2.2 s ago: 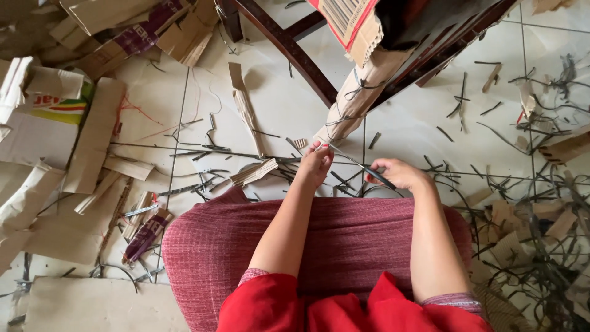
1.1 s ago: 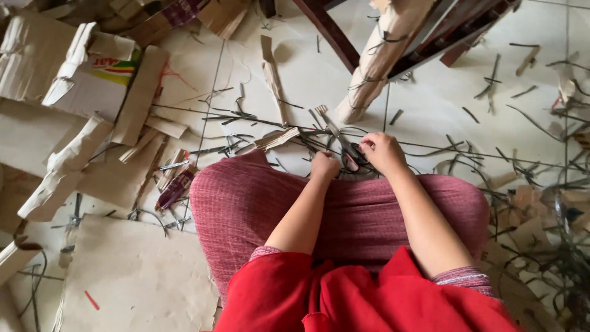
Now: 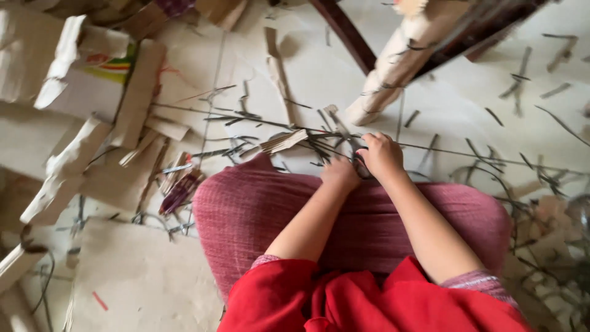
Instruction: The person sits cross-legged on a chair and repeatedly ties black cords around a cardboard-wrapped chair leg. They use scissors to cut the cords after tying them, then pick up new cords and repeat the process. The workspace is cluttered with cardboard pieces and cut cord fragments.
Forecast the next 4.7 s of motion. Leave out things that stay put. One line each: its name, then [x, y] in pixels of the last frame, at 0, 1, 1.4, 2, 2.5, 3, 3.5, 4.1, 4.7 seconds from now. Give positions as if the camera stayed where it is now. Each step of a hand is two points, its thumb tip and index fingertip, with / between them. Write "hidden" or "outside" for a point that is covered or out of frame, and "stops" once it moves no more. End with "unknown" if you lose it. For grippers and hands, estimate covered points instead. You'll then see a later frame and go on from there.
long black cord: hidden [268, 59] [308, 80] [312, 75] [324, 71] [359, 88] [343, 85] [361, 92] [355, 83]
left hand: [354, 176]/[344, 162] [327, 168]/[320, 169] [343, 141]/[337, 119] [334, 97]/[330, 85] [338, 97]/[336, 85] [369, 130]/[366, 123] [364, 123]/[366, 118] [360, 127]/[359, 123] [355, 117]/[353, 115]
right hand: [361, 152]/[364, 141] [282, 91]/[282, 88] [350, 124]/[350, 119] [353, 136]/[355, 134] [351, 142]/[357, 137] [360, 142]/[367, 139] [359, 129]/[363, 125] [360, 119]/[363, 116] [353, 116]/[355, 110]

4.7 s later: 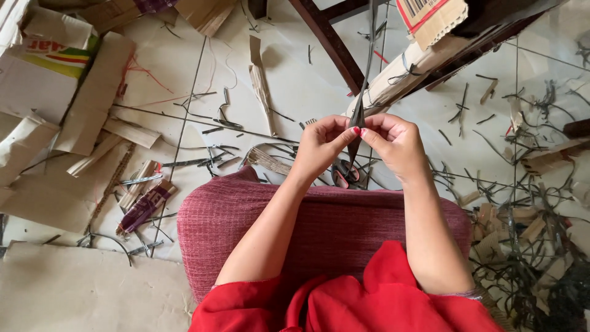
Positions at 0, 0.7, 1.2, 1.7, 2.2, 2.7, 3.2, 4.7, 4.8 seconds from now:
long black cord: [360, 100] [337, 128] [316, 138] [273, 108] [293, 84] [305, 82] [301, 112] [336, 141] [342, 143]
left hand: [359, 130]/[355, 129] [312, 107]/[322, 109] [287, 102]/[295, 103] [251, 89]/[254, 83] [301, 98]/[294, 89] [299, 101]/[300, 98] [272, 94]/[283, 89] [336, 153]/[340, 148] [340, 162]/[348, 159]
right hand: [357, 129]/[358, 124] [393, 119]/[387, 118] [406, 130]/[399, 144] [328, 164]/[341, 162] [302, 100]/[305, 93] [304, 106]/[306, 104] [372, 109]/[367, 112] [336, 152]/[348, 124] [343, 155]/[353, 132]

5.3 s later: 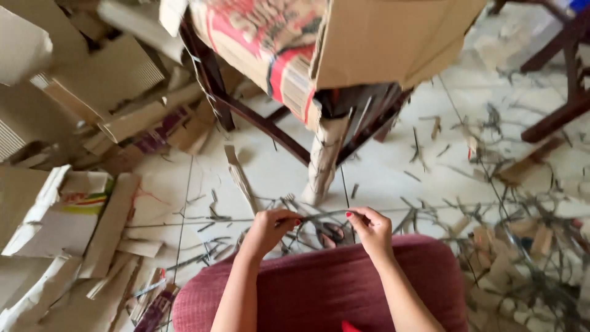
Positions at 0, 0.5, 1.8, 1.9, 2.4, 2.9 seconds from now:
long black cord: [323, 215] [299, 199] [369, 218] [370, 218] [330, 193] [151, 170]
cardboard-wrapped wooden chair: [318, 69] [322, 57] [377, 97] [386, 95] [391, 64] [391, 64]
left hand: [295, 222]/[301, 218] [283, 208]/[286, 201] [246, 185]/[241, 177] [246, 184]/[242, 175] [276, 197]/[273, 176] [165, 163]/[155, 149]
right hand: [348, 215]/[346, 213] [310, 188]/[327, 186] [387, 192]/[403, 183] [391, 190]/[406, 182] [343, 195]/[352, 196] [223, 149]/[215, 136]

